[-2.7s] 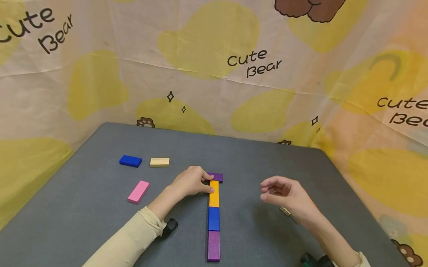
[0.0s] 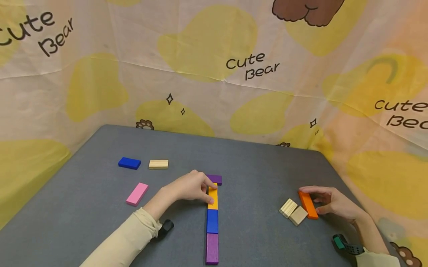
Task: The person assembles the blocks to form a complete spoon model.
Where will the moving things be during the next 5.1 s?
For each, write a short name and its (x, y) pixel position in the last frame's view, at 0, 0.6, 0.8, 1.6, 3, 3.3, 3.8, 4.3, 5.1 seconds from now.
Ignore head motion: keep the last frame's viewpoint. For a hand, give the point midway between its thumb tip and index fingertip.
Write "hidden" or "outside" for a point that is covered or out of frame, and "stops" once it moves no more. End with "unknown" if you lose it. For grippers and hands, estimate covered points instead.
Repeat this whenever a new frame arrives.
long orange block: (308, 204) (309, 205) (309, 206) (314, 211) (319, 213) (320, 208) (306, 198) (292, 185) (251, 173)
right hand: (306, 202) (306, 202) (306, 202) (313, 205) (324, 207) (325, 204) (312, 195) (299, 184) (257, 174)

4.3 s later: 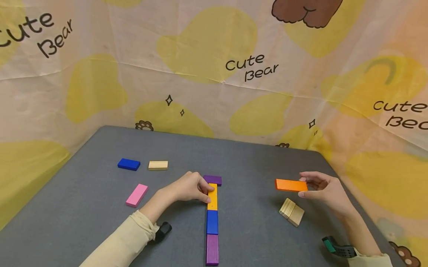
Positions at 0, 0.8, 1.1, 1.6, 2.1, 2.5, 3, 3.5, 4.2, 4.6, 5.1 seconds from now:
long orange block: (292, 185) (251, 174) (235, 172) (217, 170) (214, 172) stops
left hand: (208, 200) (210, 198) (209, 198) (210, 196) (211, 194) (210, 194) (210, 195) (210, 194) (212, 189) stops
right hand: (299, 185) (257, 175) (241, 172) (222, 169) (222, 170) (220, 170) (220, 170) (220, 170) (220, 170) (241, 169) (288, 192)

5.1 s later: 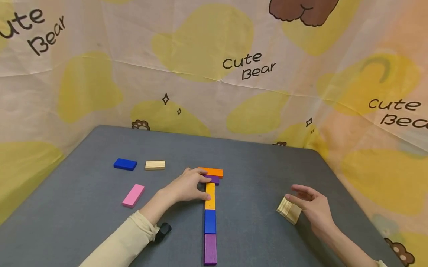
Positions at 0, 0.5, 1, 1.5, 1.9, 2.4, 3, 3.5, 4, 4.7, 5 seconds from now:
plain tan wooden block: (293, 214) (293, 214) (293, 214) (295, 213) (295, 213) (298, 211) (290, 188) (244, 172) (232, 166) (224, 162) (221, 162)
right hand: (286, 191) (295, 206) (293, 212) (293, 214) (294, 212) (299, 211) (289, 188) (244, 172) (231, 167) (224, 162) (220, 161)

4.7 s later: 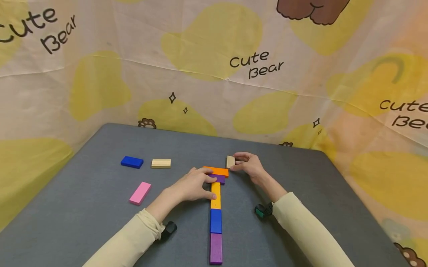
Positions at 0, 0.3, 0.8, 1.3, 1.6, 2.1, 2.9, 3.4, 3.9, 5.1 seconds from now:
right hand: (230, 162) (227, 161) (227, 161) (227, 162) (227, 161) (227, 162) (223, 167) (215, 186) stops

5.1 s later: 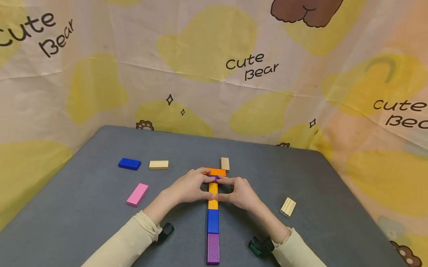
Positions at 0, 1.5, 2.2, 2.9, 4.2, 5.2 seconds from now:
pink block: (138, 194) (138, 193) (140, 191) (174, 164) (196, 158) (201, 159)
left hand: (213, 188) (138, 192) (139, 191) (173, 166) (193, 159) (198, 160)

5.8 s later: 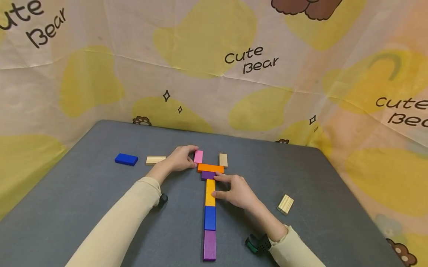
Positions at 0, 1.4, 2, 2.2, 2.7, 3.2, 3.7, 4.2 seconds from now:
striped pale wooden block: (155, 160) (155, 160) (155, 160) (156, 160) (156, 160) (159, 157) (198, 155) (209, 158)
left hand: (195, 157) (165, 155) (153, 161) (151, 162) (152, 163) (155, 158) (194, 156) (205, 158)

